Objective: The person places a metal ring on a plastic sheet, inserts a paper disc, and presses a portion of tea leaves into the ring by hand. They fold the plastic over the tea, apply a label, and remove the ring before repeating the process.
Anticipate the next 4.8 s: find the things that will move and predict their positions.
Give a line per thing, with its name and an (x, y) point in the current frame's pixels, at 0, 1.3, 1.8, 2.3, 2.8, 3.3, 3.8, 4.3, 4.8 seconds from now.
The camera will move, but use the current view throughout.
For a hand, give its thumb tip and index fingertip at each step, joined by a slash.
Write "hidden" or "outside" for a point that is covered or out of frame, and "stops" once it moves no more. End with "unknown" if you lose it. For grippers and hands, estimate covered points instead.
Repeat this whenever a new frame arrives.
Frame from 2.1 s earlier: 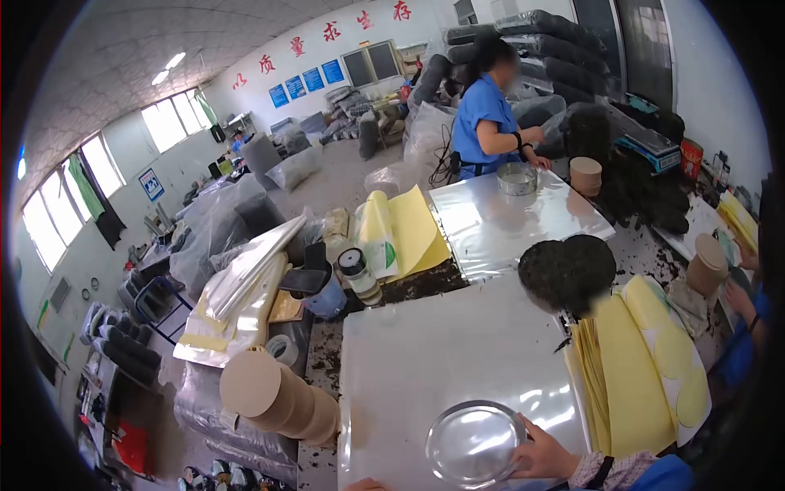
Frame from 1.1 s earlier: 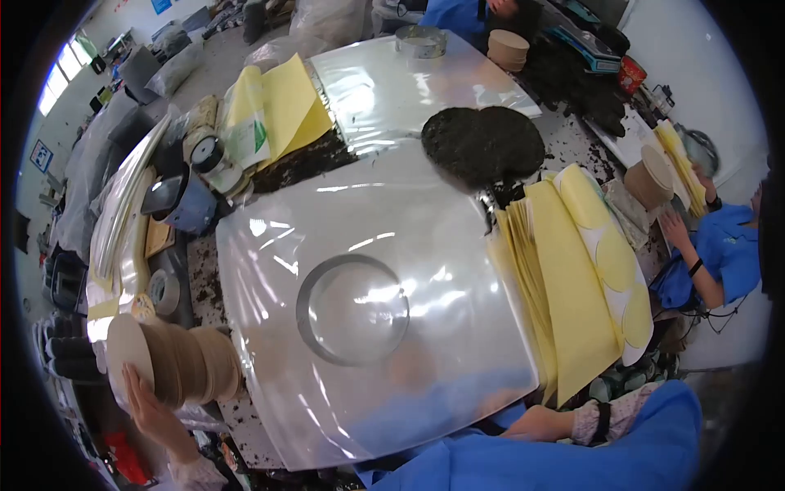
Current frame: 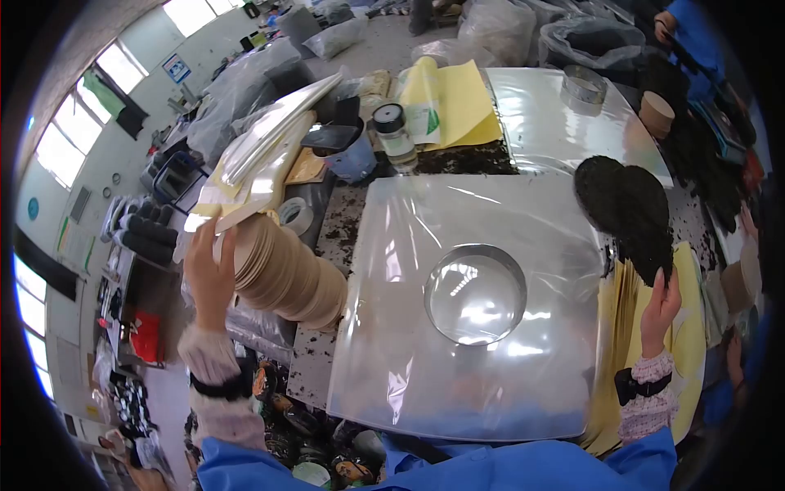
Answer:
metal ring: (475, 295) (475, 295) (475, 295) (475, 295) hidden hidden hidden (475, 295) (484, 309)
dark tea disc: (643, 227) (470, 287) (474, 294) (475, 294) hidden hidden hidden hidden hidden
dark tea disc: (599, 190) (599, 190) (599, 190) (606, 187) (480, 286) (478, 288) (474, 289) (473, 293) (482, 307)
left hand: (232, 228)/(224, 213) (461, 323)/(449, 260) (463, 329)/(457, 285) (474, 333)/(484, 277) (447, 293)/(427, 262) (458, 296)/(461, 255) (473, 300)/(487, 265) (454, 251)/(452, 248) (374, 319)/(364, 296)
right hand: (660, 272)/(658, 257) (486, 324)/(485, 262) (490, 315)/(491, 271) (610, 218)/(610, 190) (499, 347)/(486, 312) (451, 332)/(448, 280) (455, 326)/(455, 292) (491, 255)/(488, 246) (458, 341)/(447, 299)

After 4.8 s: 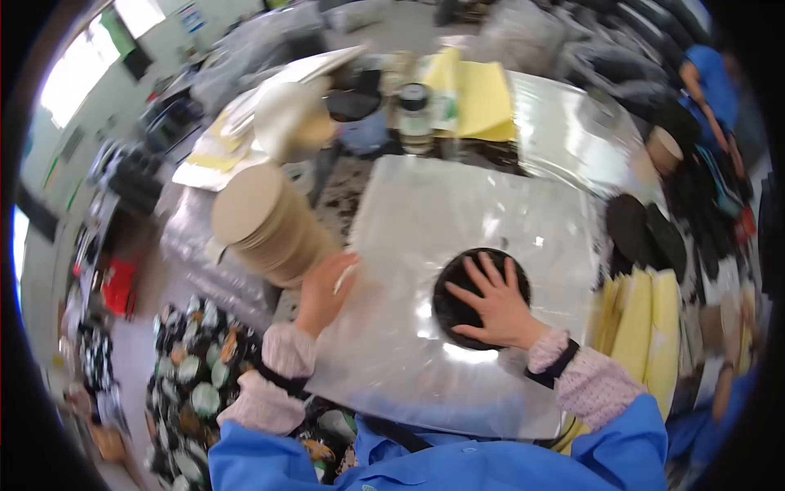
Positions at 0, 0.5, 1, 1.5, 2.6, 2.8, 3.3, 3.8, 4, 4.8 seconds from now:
clear plastic sheet: (460, 295) (475, 283) (482, 276) (489, 271) (480, 292) stops
round green label: hidden hidden hidden hidden hidden hidden (652, 428) (561, 349) (485, 288) (481, 293)
yellow-backed label sheet: (662, 338) (662, 338) (662, 338) (662, 338) (662, 338) (655, 350) (661, 364) stops
left hand: (374, 295)/(366, 270) (481, 334)/(476, 305) (475, 324)/(474, 298) (497, 300)/(490, 277) (494, 315)/(496, 270) (493, 314)/(497, 271) (493, 311)/(502, 271) (500, 317)/(502, 274) (488, 322)/(492, 290) (468, 267)/(476, 249)
right hand: (455, 328)/(450, 285) (574, 335)/(584, 324) (506, 297)/(551, 255) (545, 262)/(544, 244) (593, 305)/(602, 296) (673, 369)/(669, 389) (637, 436)/(643, 432) (632, 358)/(654, 342) (486, 338)/(512, 279) (462, 315)/(464, 275)

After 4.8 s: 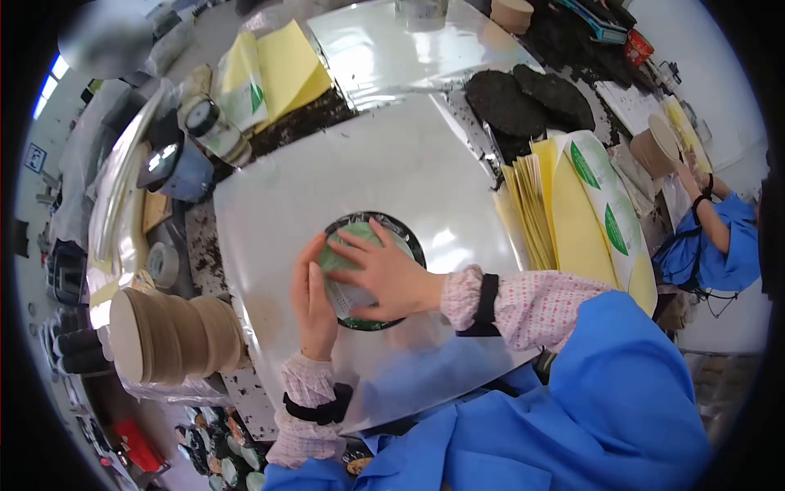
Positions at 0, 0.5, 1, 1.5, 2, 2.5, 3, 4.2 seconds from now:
metal ring: (370, 271) (387, 303) (425, 326) (363, 420) (377, 259) stops
clear plastic sheet: hidden hidden (369, 268) (372, 248) (374, 256) stops
brown paper disc: hidden (127, 338) (127, 338) (127, 338) (127, 338) (126, 336) (372, 255) hidden
dark tea disc: (554, 97) (554, 97) (554, 97) (554, 97) (554, 97) (556, 97) (404, 136) (367, 262)
left hand: (324, 266)/(324, 239) (315, 317)/(308, 304) (301, 437)/(299, 437) (309, 399)/(308, 394) (246, 406)/(234, 382) (150, 350)/(135, 336) (390, 324)/(400, 306) (388, 286)/(382, 233)
right hand: (356, 311)/(332, 271) (426, 252)/(413, 236) (470, 293)/(465, 279) (433, 436)/(423, 423) (445, 369)/(426, 347) (554, 113)/(550, 84) (502, 160)/(490, 133) (490, 123)/(487, 122)

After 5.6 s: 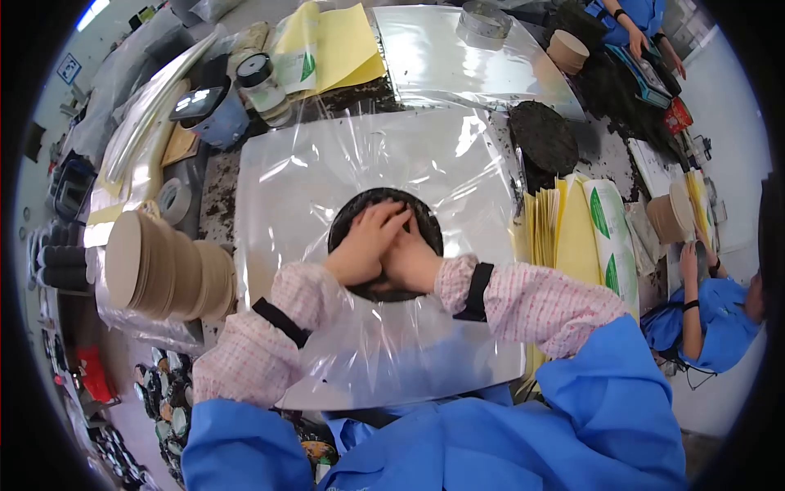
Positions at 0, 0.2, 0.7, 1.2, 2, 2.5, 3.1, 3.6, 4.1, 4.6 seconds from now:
clear plastic sheet: (383, 252) (383, 252) (379, 256) (389, 223) (398, 213) (405, 243) (400, 249) stops
round green label: (617, 273) (617, 273) (617, 273) (617, 273) (617, 273) (617, 273) (617, 273) (624, 274) (674, 273) (403, 249)
yellow-backed label sheet: (611, 245) (611, 245) (611, 245) (611, 245) (611, 245) (611, 245) (611, 245) (631, 273) (617, 270) (617, 270)
left hand: (385, 254)/(408, 213) (283, 245)/(278, 231) (387, 322)/(360, 266) (392, 277)/(373, 257) (423, 253)/(395, 216) (399, 256)/(396, 236) (427, 268)/(411, 214) (432, 266)/(413, 213) (423, 263)/(408, 213) (423, 277)/(426, 246)
right hand: (372, 291)/(367, 241) (412, 256)/(415, 236) (386, 295)/(396, 286) (554, 216)/(555, 198) (458, 179)/(458, 162) (406, 245)/(412, 237) (613, 287)/(617, 282) (607, 290)/(613, 282) (652, 287)/(654, 282) (415, 262)/(419, 220)

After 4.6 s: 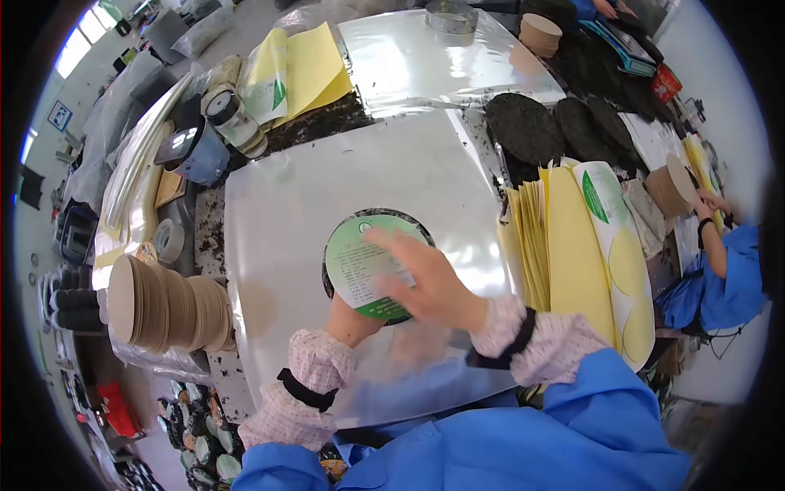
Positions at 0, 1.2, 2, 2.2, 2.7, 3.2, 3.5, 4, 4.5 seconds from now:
metal ring: (379, 266) (412, 317) (384, 334) (378, 337) (317, 380) (353, 266) stops
clear plastic sheet: hidden hidden (333, 291) (324, 290) (330, 299) (370, 270) stops
brown paper disc: hidden (123, 298) (123, 298) (123, 298) (123, 298) (123, 298) (124, 297) (347, 256) hidden
dark tea disc: (524, 129) (524, 129) (524, 129) (524, 129) (524, 129) (524, 129) (524, 129) (515, 119) (347, 265)
left hand: (402, 292)/(402, 260) (344, 275)/(331, 264) (309, 431)/(300, 423) (302, 419)/(294, 414) (256, 428)/(251, 424) (110, 330)/(100, 307) (135, 320)/(125, 300) (362, 308)/(370, 292) (351, 315)/(309, 228)
right hand: (381, 280)/(383, 235) (455, 281)/(445, 266) (421, 386)/(422, 352) (422, 384)/(432, 361) (371, 415)/(364, 392) (484, 433)/(466, 419) (522, 159)/(524, 135) (513, 137)/(508, 115) (374, 323)/(354, 262)

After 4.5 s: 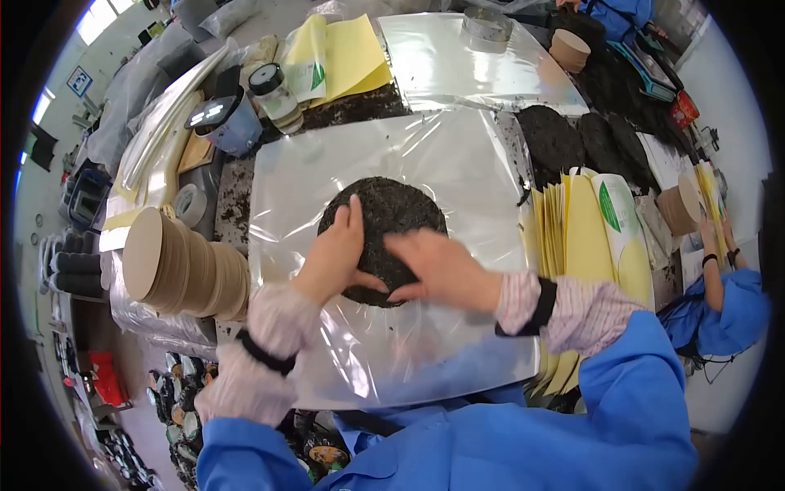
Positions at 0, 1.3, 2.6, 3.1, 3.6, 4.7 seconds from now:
clear plastic sheet: (392, 258) (392, 258) (391, 266) (398, 222) (392, 218) (400, 259)
dark tea disc: (549, 140) (394, 214) (397, 251) stops
left hand: (380, 290)/(349, 201) (319, 213)/(323, 188) (364, 318)/(327, 270) (405, 272)/(387, 261) (413, 261)/(380, 210) (424, 286)/(405, 235)
right hand: (404, 299)/(392, 237) (432, 262)/(407, 244) (506, 245)/(525, 218) (441, 277)/(461, 220) (409, 260)/(395, 236) (413, 266)/(408, 257)

